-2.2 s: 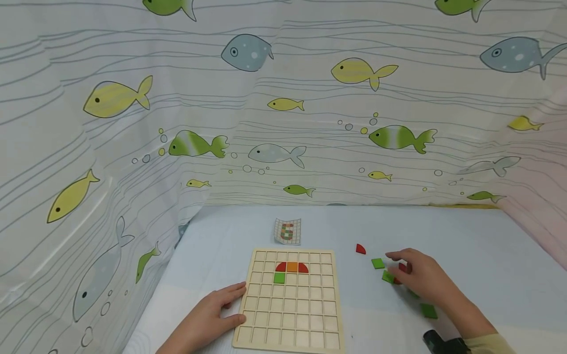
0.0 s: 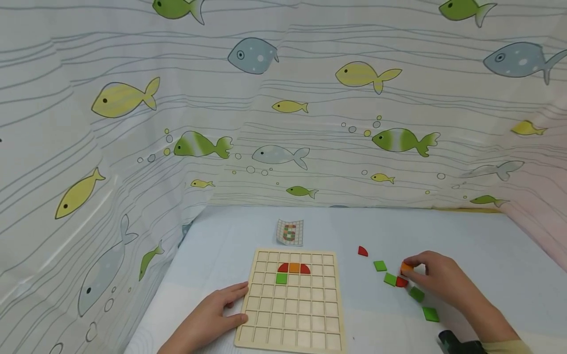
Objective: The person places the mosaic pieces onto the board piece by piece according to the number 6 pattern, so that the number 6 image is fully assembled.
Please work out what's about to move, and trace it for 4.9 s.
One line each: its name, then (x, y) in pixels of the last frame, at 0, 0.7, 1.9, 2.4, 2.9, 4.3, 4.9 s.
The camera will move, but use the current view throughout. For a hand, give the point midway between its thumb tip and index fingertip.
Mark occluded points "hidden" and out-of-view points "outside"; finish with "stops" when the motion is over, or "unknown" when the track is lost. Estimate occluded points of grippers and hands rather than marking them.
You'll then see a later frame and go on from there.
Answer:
orange square tile: (407, 268) (365, 268) (306, 281) (291, 285) (281, 290) stops
right hand: (399, 272) (359, 272) (299, 284) (284, 289) (275, 295) (283, 295) (314, 298)

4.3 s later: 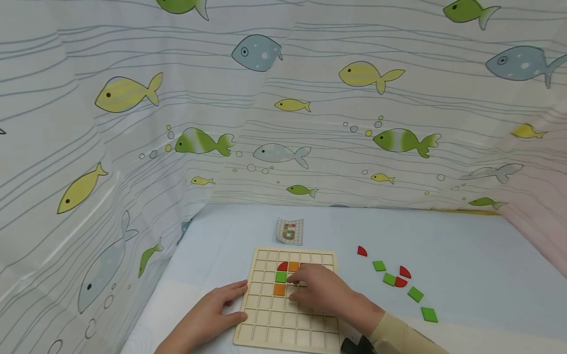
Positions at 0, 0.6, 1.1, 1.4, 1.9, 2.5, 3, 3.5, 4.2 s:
green square tile: (430, 315) (430, 315) (430, 315) (430, 315) (430, 315) (430, 315) (431, 312) (430, 312) (400, 309)
right hand: (283, 293) (314, 297) (344, 297) (364, 300) (392, 300) (416, 308) (418, 314) (422, 320) (394, 315)

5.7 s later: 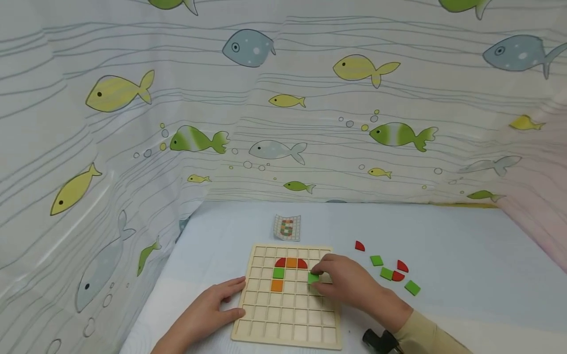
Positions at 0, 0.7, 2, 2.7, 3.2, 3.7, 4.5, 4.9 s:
green square tile: (313, 279) (295, 282) (288, 286) stops
right hand: (307, 284) (289, 286) (282, 291) (299, 274) (314, 264) (328, 254) (352, 246) (353, 251)

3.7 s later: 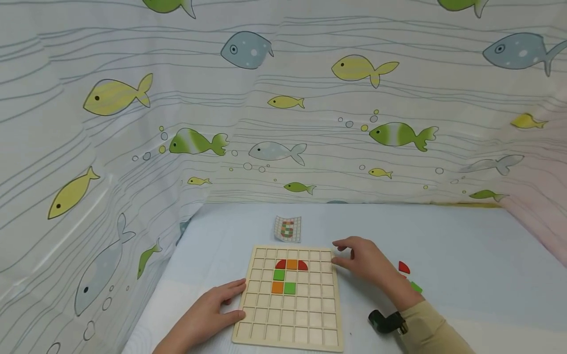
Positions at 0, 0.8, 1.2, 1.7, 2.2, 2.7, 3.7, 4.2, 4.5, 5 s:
red quarter-circle tile: (360, 247) (360, 246) (360, 246) (360, 248) (352, 254) (339, 261) (315, 277) (304, 284) (302, 287) (301, 288)
right hand: (328, 255) (353, 247) (354, 252) (354, 255) (345, 259) (332, 267) (307, 282) (296, 292) (293, 296) (292, 297)

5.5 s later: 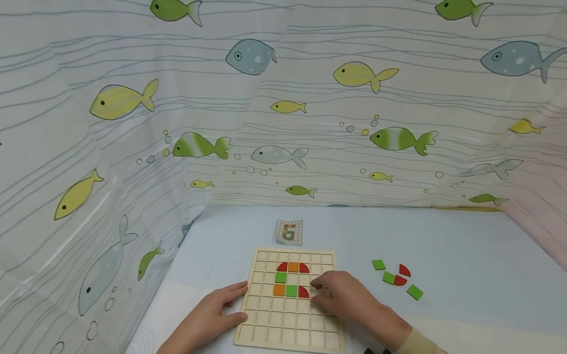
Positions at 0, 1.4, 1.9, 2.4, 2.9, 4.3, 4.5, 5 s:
green square tile: (415, 292) (415, 292) (415, 292) (416, 292) (413, 292) (345, 298) (333, 300) (313, 305)
right hand: (306, 296) (377, 292) (404, 290) (412, 294) (407, 297) (340, 304) (328, 306) (306, 310)

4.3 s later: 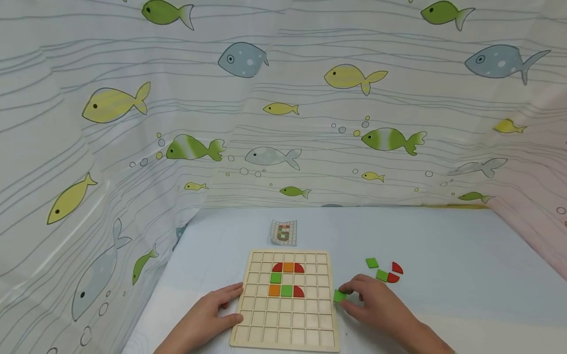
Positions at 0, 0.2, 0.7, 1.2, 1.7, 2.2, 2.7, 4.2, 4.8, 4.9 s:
green square tile: (339, 296) (328, 298) (308, 304) (301, 305) stops
right hand: (335, 302) (323, 305) (301, 309) (295, 310) (292, 311) (299, 306) (318, 298) (381, 280) (387, 285) (387, 286)

